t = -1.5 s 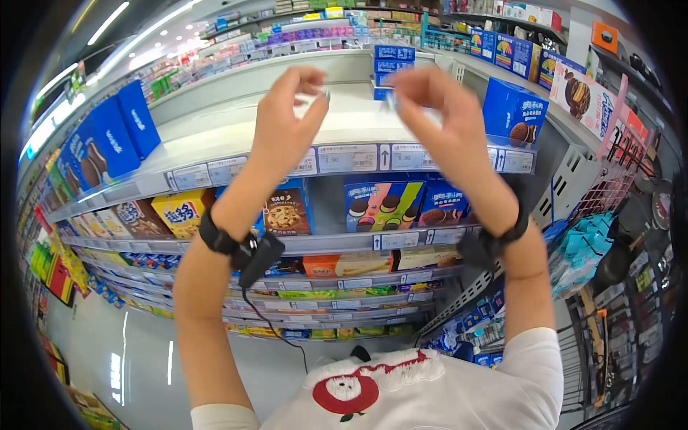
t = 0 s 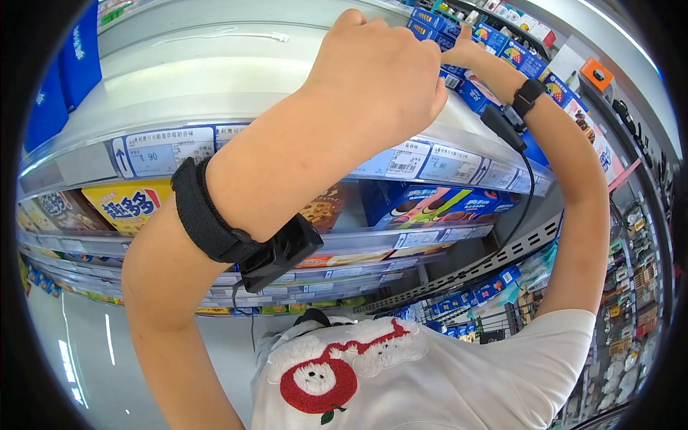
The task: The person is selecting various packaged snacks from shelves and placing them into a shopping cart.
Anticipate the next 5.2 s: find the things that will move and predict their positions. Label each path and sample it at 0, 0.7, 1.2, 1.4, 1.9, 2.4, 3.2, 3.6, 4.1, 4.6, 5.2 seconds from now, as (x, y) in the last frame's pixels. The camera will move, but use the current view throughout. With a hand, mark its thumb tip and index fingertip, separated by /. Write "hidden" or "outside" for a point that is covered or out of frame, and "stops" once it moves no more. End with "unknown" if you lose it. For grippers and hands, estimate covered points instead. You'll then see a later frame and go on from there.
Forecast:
blue and yellow Oreo wafer roll box: (434, 20) (430, 20) (427, 16) (424, 17) (421, 14) outside outside outside outside outside (470, 337)
blue and yellow Oreo wafer roll box: (428, 33) (427, 34) (421, 30) (419, 30) (416, 29) (328, 2) (298, 10) (306, 11) (391, 36) (349, 24) (349, 24)
blue and yellow Oreo wafer roll box: hidden hidden hidden hidden hidden (321, 23) (295, 38) (291, 36) (392, 68) (341, 54) (341, 54)
blue and yellow Oreo wafer roll box: (450, 80) hidden hidden hidden hidden (316, 45) (293, 64) (288, 62) (386, 94) (353, 79) (353, 79)
blue and pink Oreo box: (474, 95) (474, 95) (474, 95) (474, 95) (474, 95) (474, 95) (493, 107) (444, 81) (439, 88) stops
left hand: (430, 78)/(407, 62) (430, 81)/(408, 67) (426, 81)/(405, 63) (424, 82)/(405, 64) (423, 83)/(405, 58) (429, 77)/(440, 7) (443, 83)/outside (435, 83)/(432, 4) (433, 41)/outside (288, 23)/outside (338, 369)/(316, 201)
right hand: (439, 59)/(435, 47) (427, 60)/(449, 52) (415, 53)/(466, 25) (409, 51)/(463, 24) (408, 54)/(460, 24) (411, 64)/outside (467, 75)/(485, 71) (454, 96)/(450, 56) (501, 67)/(493, 20) (389, 11)/outside (464, 317)/(511, 346)

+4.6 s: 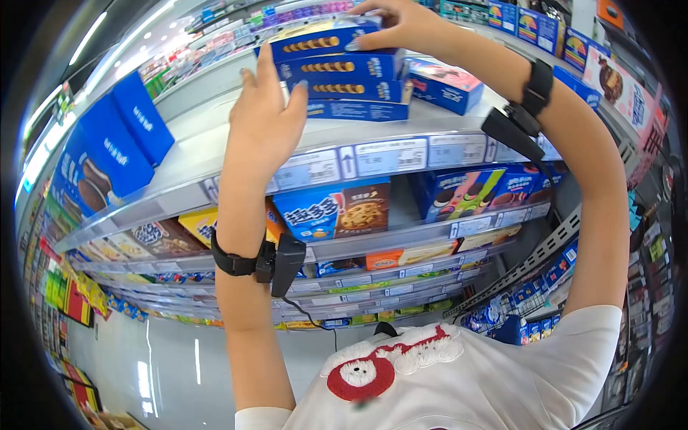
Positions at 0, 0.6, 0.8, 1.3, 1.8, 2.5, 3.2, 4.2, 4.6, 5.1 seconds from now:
blue and yellow Oreo wafer roll box: (320, 42) (400, 268) (466, 297) (525, 402) (533, 409) (537, 358) (519, 344) stops
left hand: (294, 85)/(263, 46) (349, 306)/(313, 189) (431, 322)/(422, 247) (521, 383)/(520, 380) (531, 400)/(528, 396) (536, 367)/(530, 372) (519, 366)/(516, 366) (416, 419)/(418, 411) (380, 320)/(380, 308) (285, 60)/(265, 49)
right hand: (358, 48)/(356, 15) (463, 272)/(477, 286) (487, 316)/(498, 319) (524, 424)/(553, 410) (544, 416)/(554, 407) (543, 357)/(538, 357) (529, 355)/(522, 351) (447, 415)/(443, 414) (431, 303)/(429, 298) (390, 108)/(425, 50)

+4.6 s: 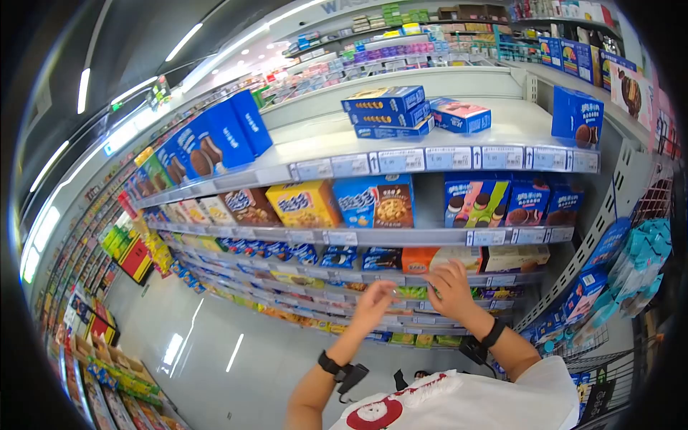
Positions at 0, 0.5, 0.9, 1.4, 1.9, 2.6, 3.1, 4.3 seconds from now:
blue and yellow Oreo wafer roll box: (383, 101) (383, 101) (380, 95) (400, 146) (426, 273) hidden outside (558, 386)
left hand: (391, 297)/(394, 286) (343, 100)/(334, 91) (352, 115)/(333, 85) (347, 206)/(332, 197) (388, 315)/(381, 300) unknown
right hand: (431, 287)/(428, 278) (393, 127)/(407, 91) (387, 134)/(407, 92) (389, 189)/(457, 147) (413, 311)/(488, 284) unknown

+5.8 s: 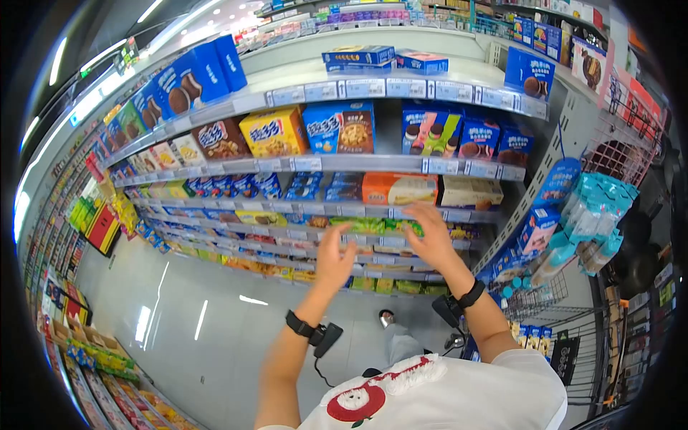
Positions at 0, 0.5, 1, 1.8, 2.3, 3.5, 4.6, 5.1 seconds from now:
blue and yellow Oreo wafer roll box: (358, 56) (358, 56) (366, 55) (399, 287) (442, 380) (560, 371) (529, 337) (528, 344)
left hand: (351, 243)/(347, 228) (336, 40)/(318, 36) (348, 48)/(342, 43) (321, 335)/(270, 318) (412, 389)/(408, 360) (547, 361)/(546, 360) (517, 355)/(514, 356) (484, 386)/(488, 383)
right hand: (412, 228)/(406, 213) (385, 73)/(391, 48) (373, 75)/(379, 45) (406, 315)/(485, 241) (469, 398)/(494, 374) (567, 383)/(568, 380) (531, 352)/(529, 351) (506, 375)/(505, 367)

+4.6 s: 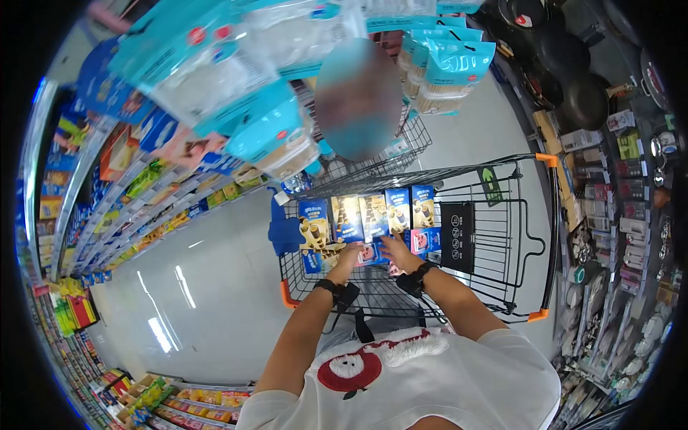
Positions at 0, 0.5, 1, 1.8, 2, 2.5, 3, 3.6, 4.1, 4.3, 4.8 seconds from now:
blue and pink Oreo box: hidden hidden hidden hidden hidden hidden hidden hidden hidden (39, 233) (83, 301)
left hand: (361, 245)/(362, 245) (277, 320)/(287, 313) (217, 342)/(221, 333) (69, 212)/(68, 205) unknown
right hand: (382, 238)/(389, 230) (315, 296)/(312, 286) (212, 357)/(202, 352) (86, 210)/(80, 205) unknown

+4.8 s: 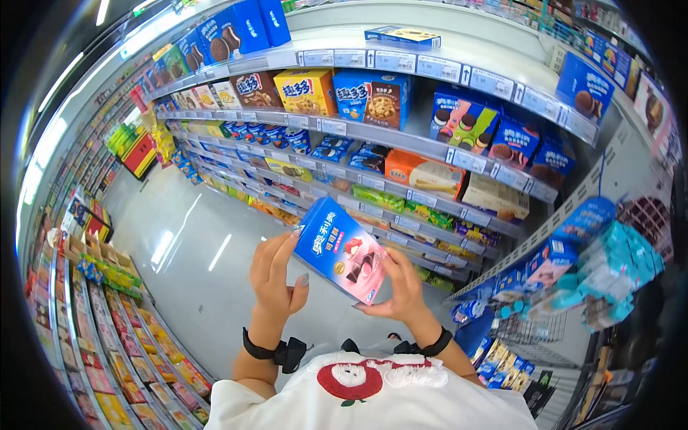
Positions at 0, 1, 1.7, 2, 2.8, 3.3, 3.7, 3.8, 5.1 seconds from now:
blue and pink Oreo box: (341, 250) outside outside (530, 411) (525, 373) stops
left hand: (305, 270)/(292, 238) outside/(372, 428) outside (521, 421)/(526, 407) (523, 384)/(514, 380) (515, 390)/(514, 386) (493, 415)/(498, 409) (483, 425)/(489, 418) (396, 350)/(394, 346)
right hand: (359, 303)/(380, 259) outside outside (518, 427)/(525, 418) (517, 387)/(530, 382) (508, 392)/(519, 385) (509, 411)/(509, 408) (509, 421)/(509, 418) (429, 366)/(432, 352)

